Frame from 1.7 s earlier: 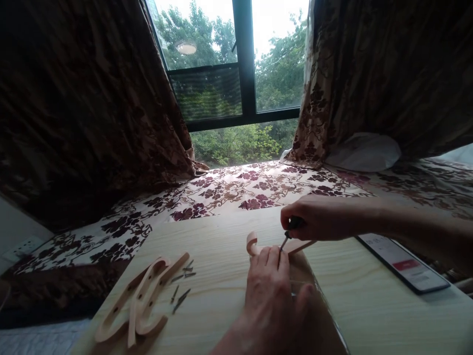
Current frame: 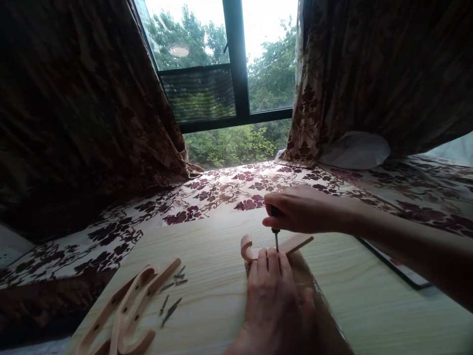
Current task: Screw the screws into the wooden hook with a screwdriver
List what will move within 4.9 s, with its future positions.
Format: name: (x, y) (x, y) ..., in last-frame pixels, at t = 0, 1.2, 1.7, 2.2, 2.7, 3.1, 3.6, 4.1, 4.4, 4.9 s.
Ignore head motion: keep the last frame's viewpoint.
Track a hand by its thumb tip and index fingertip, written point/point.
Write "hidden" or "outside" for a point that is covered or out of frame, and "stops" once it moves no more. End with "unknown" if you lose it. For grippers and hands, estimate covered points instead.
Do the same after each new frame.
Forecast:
right hand: (270, 220)/(274, 218) (270, 219)/(274, 221) (269, 223)/(274, 225) (270, 224)/(279, 230) (269, 217)/(276, 222) (278, 221)/(275, 216) (287, 219)/(283, 222) (282, 219)/(278, 223) (276, 217)/(277, 220) (278, 218)/(282, 223)

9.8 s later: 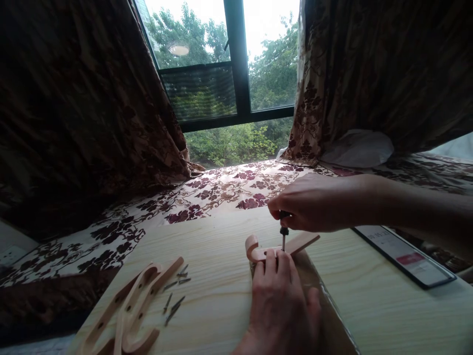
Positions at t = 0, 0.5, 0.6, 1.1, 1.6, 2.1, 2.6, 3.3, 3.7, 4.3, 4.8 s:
black-handled screwdriver: (284, 230) (285, 234) (284, 237) (284, 241) (284, 243) (284, 238) (286, 228) (284, 228) (282, 236) stops
right hand: (287, 220)/(287, 222) (286, 221)/(292, 228) (287, 227)/(291, 232) (282, 229)/(287, 229) (289, 231)/(292, 236) (285, 226)/(288, 228) (287, 222)/(285, 222) (290, 223)/(285, 223) (282, 222)/(286, 225) (284, 222)/(283, 223) (287, 225)/(284, 226)

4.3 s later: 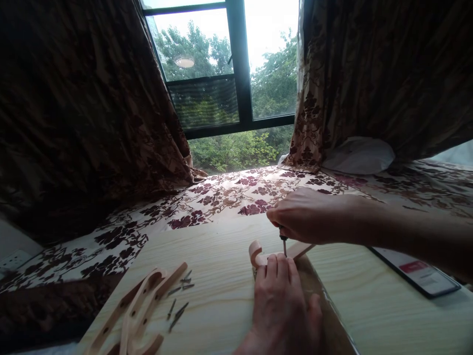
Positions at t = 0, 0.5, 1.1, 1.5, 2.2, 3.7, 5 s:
right hand: (287, 228)/(285, 229) (289, 230)/(286, 232) (290, 229)/(289, 231) (291, 231)/(289, 226) (288, 227)/(290, 230) (283, 229)/(289, 232) (277, 225)/(286, 229)

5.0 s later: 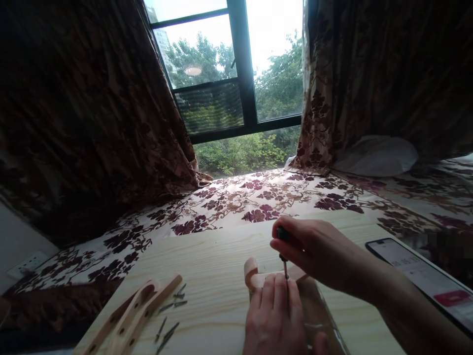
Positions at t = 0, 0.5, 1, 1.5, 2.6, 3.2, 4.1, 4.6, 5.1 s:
left hand: (320, 328)/(298, 282) (316, 327)/(297, 283) (310, 324)/(297, 282) (310, 327)/(298, 282) (314, 327)/(299, 282) (312, 326)/(296, 282) (320, 328)/(298, 283) (317, 328)/(298, 282) (316, 330)/(299, 283)
right hand: (275, 242)/(285, 246) (274, 245)/(284, 245) (275, 237)/(285, 237) (276, 239)/(285, 239) (277, 240)/(285, 239) (277, 241)/(283, 241) (275, 236)/(280, 235) stops

